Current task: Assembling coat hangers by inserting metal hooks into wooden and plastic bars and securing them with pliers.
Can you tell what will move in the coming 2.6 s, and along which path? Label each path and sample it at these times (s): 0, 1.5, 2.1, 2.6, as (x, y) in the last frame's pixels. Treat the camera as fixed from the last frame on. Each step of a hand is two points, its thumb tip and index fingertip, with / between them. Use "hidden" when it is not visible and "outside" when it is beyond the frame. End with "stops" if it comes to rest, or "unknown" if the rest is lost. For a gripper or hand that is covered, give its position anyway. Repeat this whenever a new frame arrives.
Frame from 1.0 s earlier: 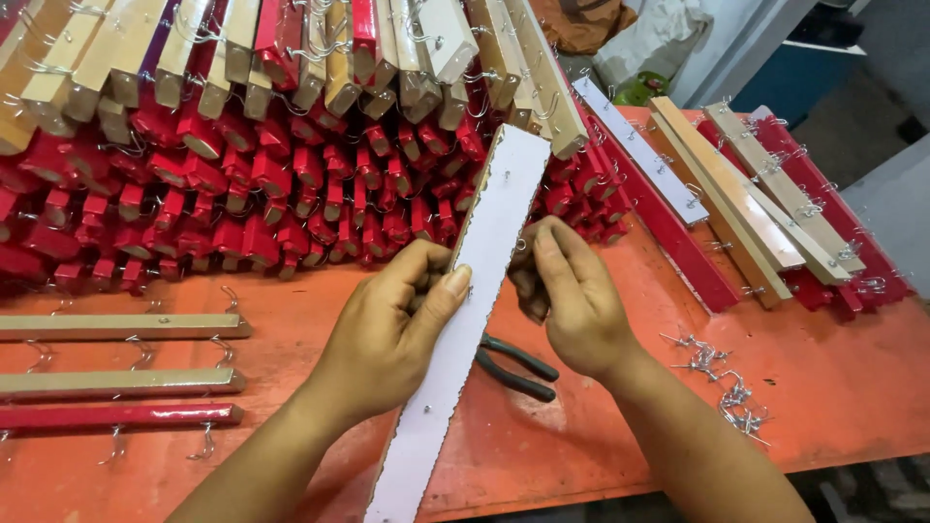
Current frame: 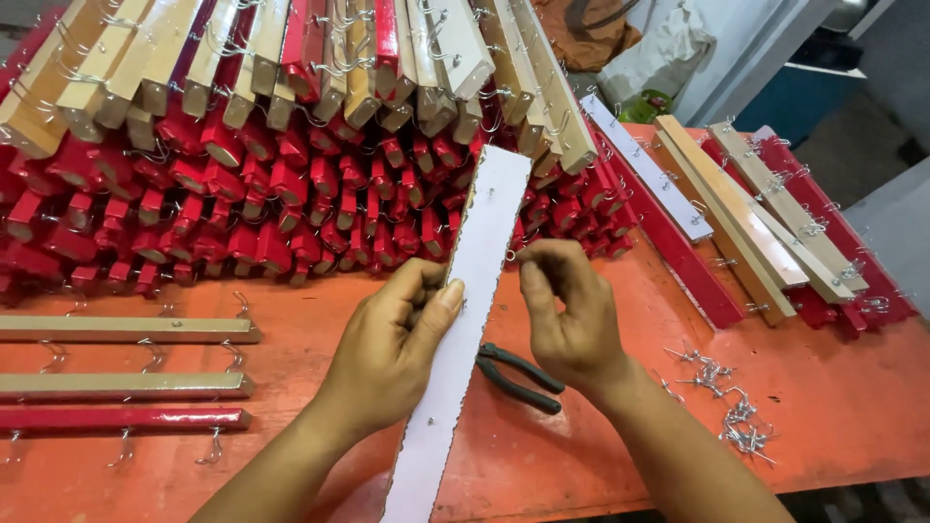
white-faced wooden hanger bar: (459, 337) (441, 348) (346, 302) (292, 300)
left hand: (458, 291)/(466, 298) (438, 303)/(446, 305) (296, 228)/(320, 246) (231, 225)/(256, 214)
right hand: (531, 269)/(524, 262) (492, 254)/(491, 285) (390, 470)/(428, 445) (349, 427)/(375, 417)

